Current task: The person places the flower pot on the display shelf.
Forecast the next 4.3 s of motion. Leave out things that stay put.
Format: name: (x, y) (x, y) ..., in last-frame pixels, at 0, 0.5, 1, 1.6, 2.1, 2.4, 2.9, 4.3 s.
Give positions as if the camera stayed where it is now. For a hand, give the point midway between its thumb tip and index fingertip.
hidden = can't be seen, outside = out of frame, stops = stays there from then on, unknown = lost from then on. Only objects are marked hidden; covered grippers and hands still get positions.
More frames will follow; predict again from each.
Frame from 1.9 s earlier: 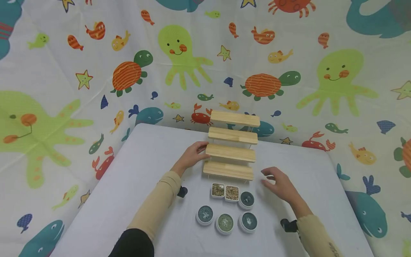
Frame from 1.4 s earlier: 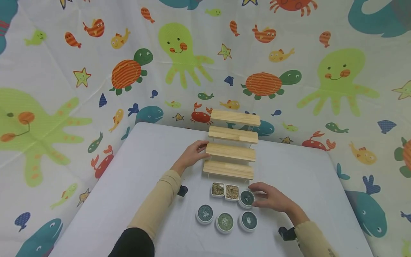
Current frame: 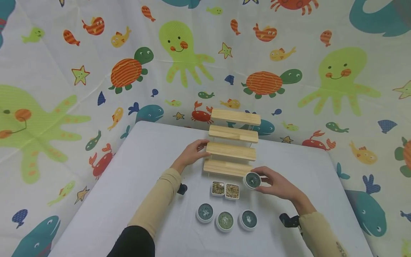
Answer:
small round white pot with dark green filling: (252, 181) (256, 163) (257, 151) (259, 141) (260, 135) (259, 130) (259, 124) (252, 118)
right hand: (249, 181) (254, 163) (256, 150) (257, 141) (258, 135) (258, 130) (257, 122) (249, 116)

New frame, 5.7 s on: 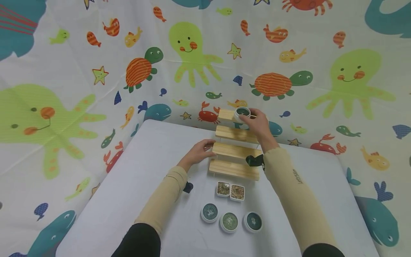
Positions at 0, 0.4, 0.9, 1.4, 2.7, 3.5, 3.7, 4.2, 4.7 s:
right hand: (240, 112) (236, 112) (236, 110) (246, 115) (256, 154) (254, 186) (254, 192) (254, 201) (251, 215)

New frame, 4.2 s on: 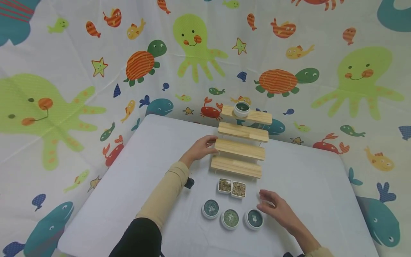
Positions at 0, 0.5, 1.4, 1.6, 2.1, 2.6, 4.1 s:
round white pot with dark green filling and pale speckles: (254, 219) (254, 219) (255, 216) (257, 208) (262, 180) (267, 157) (272, 123)
right hand: (256, 199) (253, 212) (251, 217) (253, 208) (258, 181) (263, 155) (269, 122)

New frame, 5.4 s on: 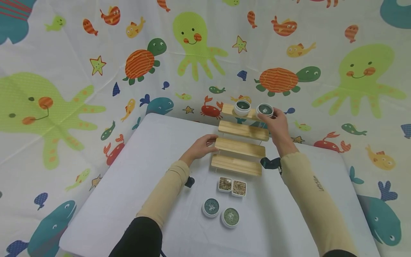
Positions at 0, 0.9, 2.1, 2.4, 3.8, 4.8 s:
right hand: (262, 111) (257, 112) (268, 129) (267, 137) (250, 176) (240, 192)

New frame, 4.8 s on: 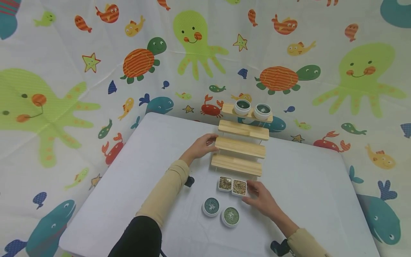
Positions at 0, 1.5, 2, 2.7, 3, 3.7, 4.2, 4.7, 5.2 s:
square white pot with tan pebbles: (239, 188) (240, 182) (240, 174) (247, 153) (248, 147) (249, 136) (245, 128) (241, 125) (239, 123)
right hand: (241, 191) (239, 186) (240, 177) (246, 156) (247, 150) (248, 138) (244, 131) (240, 128) (238, 126)

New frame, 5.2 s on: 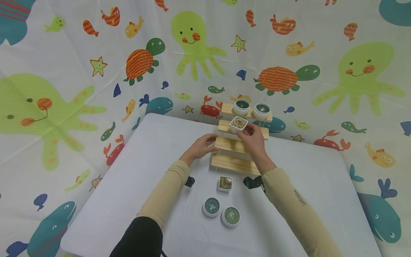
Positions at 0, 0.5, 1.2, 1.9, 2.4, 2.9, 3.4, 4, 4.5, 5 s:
right hand: (238, 128) (237, 127) (239, 127) (241, 149) (242, 164) (239, 171) (235, 177) (231, 183) (229, 185) (227, 187)

